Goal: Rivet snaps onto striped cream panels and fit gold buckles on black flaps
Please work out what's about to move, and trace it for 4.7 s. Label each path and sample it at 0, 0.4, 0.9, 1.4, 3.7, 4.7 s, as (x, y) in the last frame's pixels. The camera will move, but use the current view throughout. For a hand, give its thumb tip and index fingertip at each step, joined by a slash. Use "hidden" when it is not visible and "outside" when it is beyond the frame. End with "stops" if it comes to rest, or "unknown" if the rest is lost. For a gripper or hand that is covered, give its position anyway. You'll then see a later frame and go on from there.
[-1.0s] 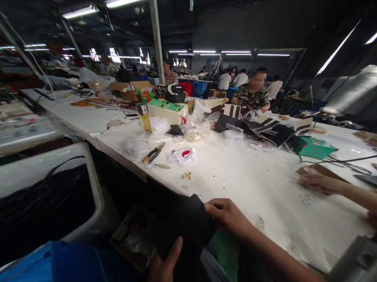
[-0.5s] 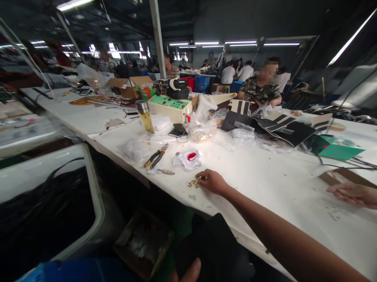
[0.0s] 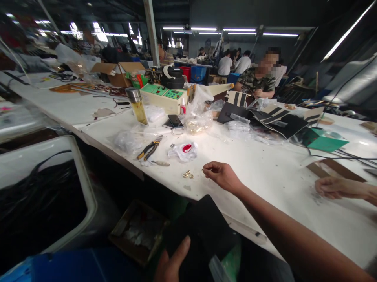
striped cream panel with black reverse: (197, 233) (219, 236) (260, 262) (273, 272) hidden (300, 275)
small gold buckle: (203, 169) (239, 233) (294, 266) (310, 279) hidden hidden
left hand: (187, 236)/(179, 225) (220, 238)/(212, 226) (267, 269)/(244, 244) outside/(260, 256) unknown
right hand: (204, 171)/(204, 173) (243, 237)/(242, 236) (294, 277)/(289, 271) outside unknown

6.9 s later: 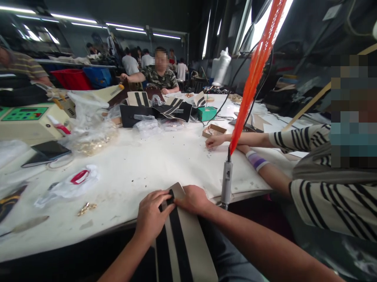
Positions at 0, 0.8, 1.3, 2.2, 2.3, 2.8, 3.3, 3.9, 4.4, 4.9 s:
striped cream panel with black reverse: (180, 239) (179, 218) (177, 215) (178, 241) (179, 244) (179, 243) (180, 244) (178, 243) (180, 246) (181, 242)
right hand: (175, 200)/(178, 196) (183, 166)/(185, 163) (194, 152)/(197, 153) (192, 159)/(193, 162) (192, 160)/(193, 162) (191, 164)/(191, 166) (173, 199)/(174, 202) (174, 203)/(174, 204) (174, 201)/(175, 205) (225, 195)/(234, 190)

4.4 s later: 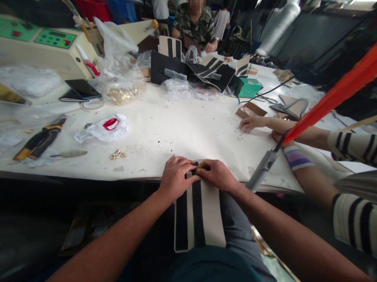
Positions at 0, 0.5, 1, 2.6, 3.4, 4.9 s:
striped cream panel with black reverse: (199, 210) (200, 207) (200, 206) (197, 206) (199, 206) (203, 203)
hanging electric screwdriver: (262, 170) (262, 170) (263, 164) (221, 148) (213, 149) (257, 170)
right hand: (199, 170)/(199, 175) (261, 182)/(270, 180) (244, 168)/(244, 165) (193, 152)/(202, 161) (190, 156)/(196, 159) (267, 183)/(277, 170)

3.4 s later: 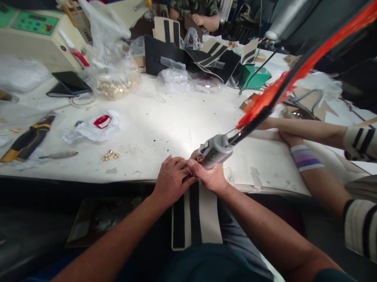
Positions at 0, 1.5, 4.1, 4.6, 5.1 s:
striped cream panel with black reverse: (197, 211) (201, 208) hidden hidden (167, 210)
hanging electric screwdriver: (212, 153) (261, 172) stops
small gold buckle: hidden hidden (102, 170) (105, 171) (205, 216)
right hand: (186, 162)/(194, 163) (272, 190)/(285, 176) (101, 167)/(110, 168) (106, 172)/(110, 174) (209, 229)/(203, 214)

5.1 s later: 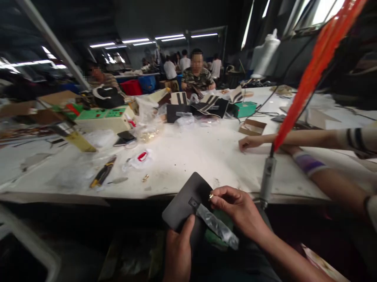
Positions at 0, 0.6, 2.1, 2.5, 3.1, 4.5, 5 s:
striped cream panel with black reverse: (190, 207) (223, 202) (245, 267) outside (238, 229) (215, 217) (214, 201)
small gold buckle: (211, 196) (238, 202) (259, 266) outside (238, 218) hidden hidden
left hand: (192, 214)/(191, 209) (229, 216)/(223, 207) unknown
right hand: (212, 197)/(212, 199) (240, 205)/(238, 205) outside/(277, 273) outside (247, 227)/(237, 229) (214, 180)/(216, 181) (214, 175)/(218, 174)

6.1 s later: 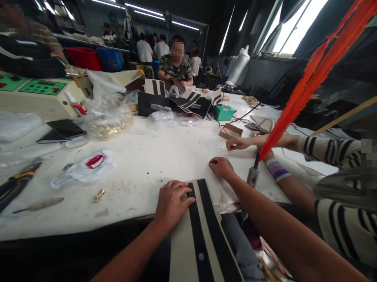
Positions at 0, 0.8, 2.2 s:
striped cream panel with black reverse: (200, 235) (202, 246) (200, 242)
right hand: (211, 165)/(210, 165) (196, 193)/(194, 196) (208, 191)/(206, 193)

